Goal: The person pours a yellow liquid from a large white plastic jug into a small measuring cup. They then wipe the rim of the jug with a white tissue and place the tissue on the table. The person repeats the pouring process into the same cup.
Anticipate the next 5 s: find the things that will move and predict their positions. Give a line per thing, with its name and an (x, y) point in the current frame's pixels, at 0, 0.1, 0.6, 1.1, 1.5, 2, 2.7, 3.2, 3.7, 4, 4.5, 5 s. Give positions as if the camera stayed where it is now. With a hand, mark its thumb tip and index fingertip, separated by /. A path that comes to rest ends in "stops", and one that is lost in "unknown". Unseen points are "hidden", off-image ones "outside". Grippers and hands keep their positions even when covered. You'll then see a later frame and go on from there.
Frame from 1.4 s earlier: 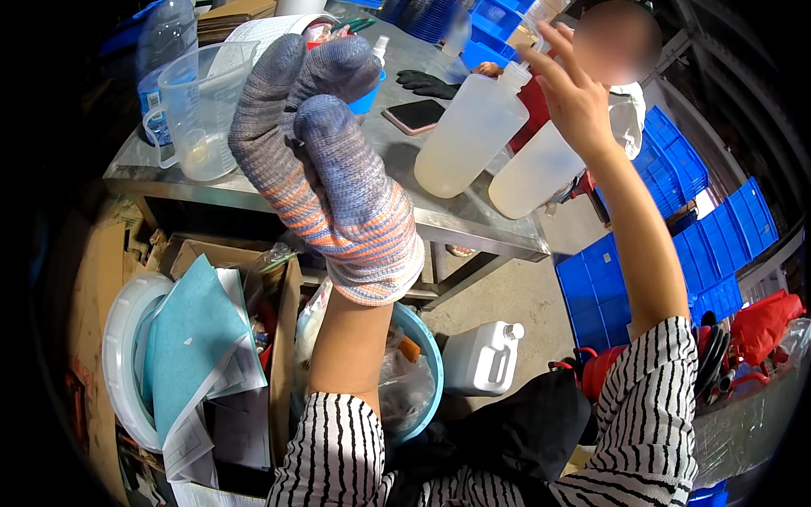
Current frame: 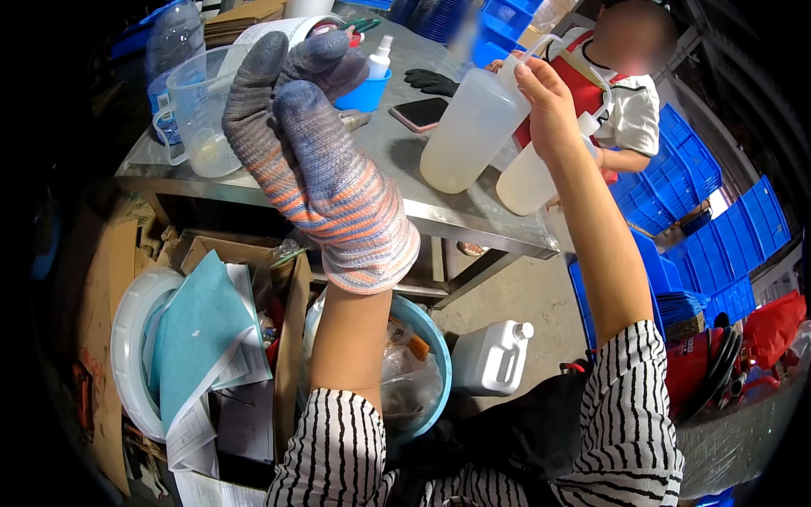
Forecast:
translucent plastic squeeze bottle: (474, 128) (473, 128) (471, 127) (482, 126) (503, 120) (494, 120) (466, 124) (466, 123) (465, 123) (466, 127) (468, 135) (517, 124)
left hand: (279, 89)/(306, 32) (274, 103)/(280, 47) (285, 89)/(278, 53) (301, 80)/(290, 42) (324, 96)/(311, 55) (304, 93)/(289, 56) (139, 145)/(138, 120) (151, 147)/(144, 121) (153, 146)/(177, 109) (162, 152)/(186, 111) (172, 136)/(184, 91) (405, 137)/(393, 85)
right hand: (520, 66)/(508, 57) (528, 66)/(507, 56) (522, 66)/(510, 57) (516, 68)/(503, 60) (518, 68)/(509, 58) (524, 63)/(508, 56) (520, 58)/(509, 56) (521, 59)/(507, 58) (524, 59)/(502, 57) (520, 61)/(507, 61) (529, 53)/(502, 51) (503, 35)/(483, 50)

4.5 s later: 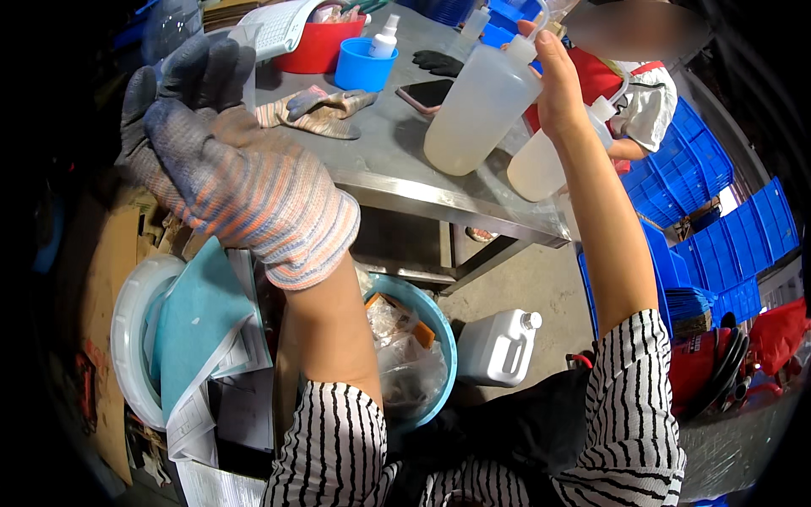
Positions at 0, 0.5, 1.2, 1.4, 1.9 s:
translucent plastic squeeze bottle: (482, 109) (488, 102) (509, 94) (528, 75) (526, 65)
left hand: (160, 119)/(174, 72) (409, 108)/(396, 53) (477, 365)/(475, 346) (441, 378)/(430, 364) (480, 439)/(469, 433)
right hand: (548, 30)/(519, 28) (520, 10)/(498, 26) (509, 28)/(497, 33) (526, 31)/(514, 40) (531, 56)/(531, 72)

